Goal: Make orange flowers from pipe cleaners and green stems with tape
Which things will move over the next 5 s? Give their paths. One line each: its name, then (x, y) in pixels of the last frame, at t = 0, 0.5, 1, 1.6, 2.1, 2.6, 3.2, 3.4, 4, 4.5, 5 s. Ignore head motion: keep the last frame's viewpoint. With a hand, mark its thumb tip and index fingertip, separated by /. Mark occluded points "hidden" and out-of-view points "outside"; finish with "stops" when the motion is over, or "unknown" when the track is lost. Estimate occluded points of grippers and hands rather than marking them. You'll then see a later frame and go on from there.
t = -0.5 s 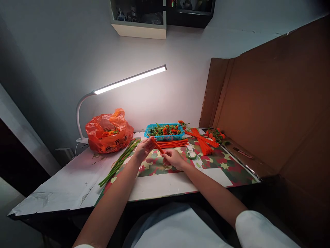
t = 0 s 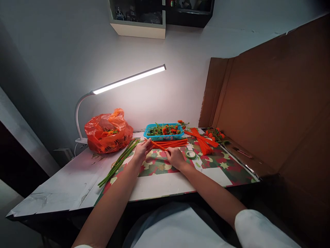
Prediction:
left hand: (151, 139)/(151, 141) (152, 140)/(152, 142) (159, 142)/(159, 144) (151, 137)/(153, 137) (153, 139)/(155, 139) (161, 143)/(162, 146) (161, 143)/(162, 145) (152, 138)/(154, 139) (161, 144)/(161, 145) (159, 143)/(159, 139) (159, 144)/(160, 141)
right hand: (165, 152)/(165, 155) (168, 149)/(167, 151) (168, 150)/(166, 153) (163, 152)/(163, 156) (161, 153)/(163, 157) (162, 152)/(163, 156) (164, 148)/(164, 152) (164, 147)/(164, 153) (163, 149)/(163, 154) (165, 146)/(164, 152) (162, 154)/(158, 154)

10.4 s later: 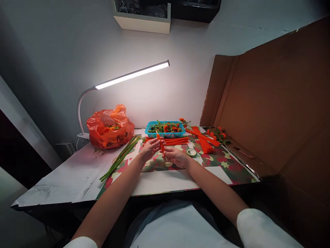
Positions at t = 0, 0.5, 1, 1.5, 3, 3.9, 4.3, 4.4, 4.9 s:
coiled orange pipe cleaner: (161, 144) (161, 145) (163, 149) (163, 148) (151, 139) (132, 135) (131, 144) (131, 144) (136, 137)
thin wooden stick: (161, 145) (161, 146) (163, 149) (163, 149) (169, 146) (166, 150) stops
long green stem: hidden hidden hidden hidden hidden hidden hidden (121, 153) (127, 145)
left hand: (161, 141)/(162, 138) (163, 142)/(162, 143) (163, 143)/(165, 141) (165, 145)/(165, 146) (157, 141)/(155, 139) (136, 137)/(137, 138) (134, 150)/(131, 148) (131, 149)/(130, 147) (136, 138)/(134, 137)
right hand: (164, 153)/(161, 152) (161, 154)/(161, 156) (163, 149)/(161, 151) (162, 151)/(163, 154) (171, 147)/(173, 152) (177, 149)/(177, 151) (176, 150)/(176, 151) (175, 150)/(176, 151) (174, 148)/(174, 148)

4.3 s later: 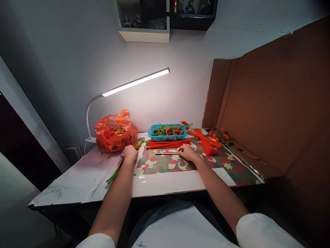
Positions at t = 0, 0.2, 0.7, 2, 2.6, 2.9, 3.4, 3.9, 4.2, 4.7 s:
coiled orange pipe cleaner: (135, 147) (135, 147) (139, 140) (152, 144) (153, 144) (154, 144) (155, 145) (160, 147) (154, 142) (156, 142)
long green stem: hidden (126, 156) (132, 148) (190, 164) (191, 164) (191, 164) (191, 165) (191, 165) (189, 163) (187, 162)
left hand: (137, 153)/(135, 150) (135, 152)/(134, 150) (140, 141)/(138, 140) (161, 144)/(159, 144) (162, 145)/(160, 144) (163, 145)/(160, 144) (165, 147)/(162, 145) (169, 150)/(167, 147) (158, 139)/(158, 140) (160, 140)/(161, 142)
right hand: (178, 152)/(179, 153) (178, 153)/(178, 154) (176, 150)/(176, 151) (174, 146)/(171, 152) (172, 150)/(172, 156) (172, 151)/(172, 157) (172, 151)/(172, 157) (170, 153)/(170, 159) (171, 150)/(172, 156) (171, 150)/(173, 156)

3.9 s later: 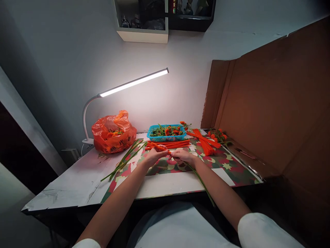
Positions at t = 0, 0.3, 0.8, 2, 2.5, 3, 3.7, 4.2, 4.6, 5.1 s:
coiled orange pipe cleaner: (159, 148) (153, 143) (155, 143) (154, 142) (155, 141) (156, 143) (154, 141) (154, 141) (154, 141) (157, 142)
long green stem: (191, 165) (188, 164) (186, 163) (179, 157) (178, 156) (174, 153) (172, 153) (171, 153) (170, 152) (168, 151)
left hand: (168, 151)/(166, 148) (157, 140)/(157, 141) (159, 141)/(160, 142) (159, 140)/(159, 141) (161, 142)/(161, 143) (161, 142)/(161, 143) (159, 141)/(159, 142) (159, 141)/(159, 142) (160, 142)/(159, 142) (163, 144)/(163, 145)

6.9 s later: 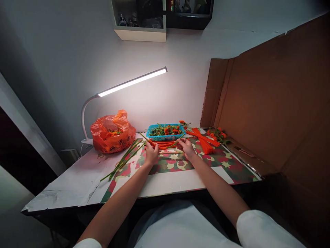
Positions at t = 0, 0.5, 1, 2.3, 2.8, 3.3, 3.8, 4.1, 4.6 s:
coiled orange pipe cleaner: (159, 147) (159, 148) (167, 154) (162, 152) (163, 152) (163, 153) stops
long green stem: (163, 148) (163, 148) (167, 154) (164, 152) (165, 153) (166, 154) stops
left hand: (159, 144)/(155, 142) (159, 143)/(154, 138) (162, 151)/(167, 147) (162, 143)/(161, 142) (163, 144)/(163, 143) stops
right hand: (177, 139)/(179, 141) (173, 144)/(175, 143) (176, 142)/(173, 140) (175, 148)/(171, 145) (176, 148)/(172, 148) (176, 149)/(173, 151) stops

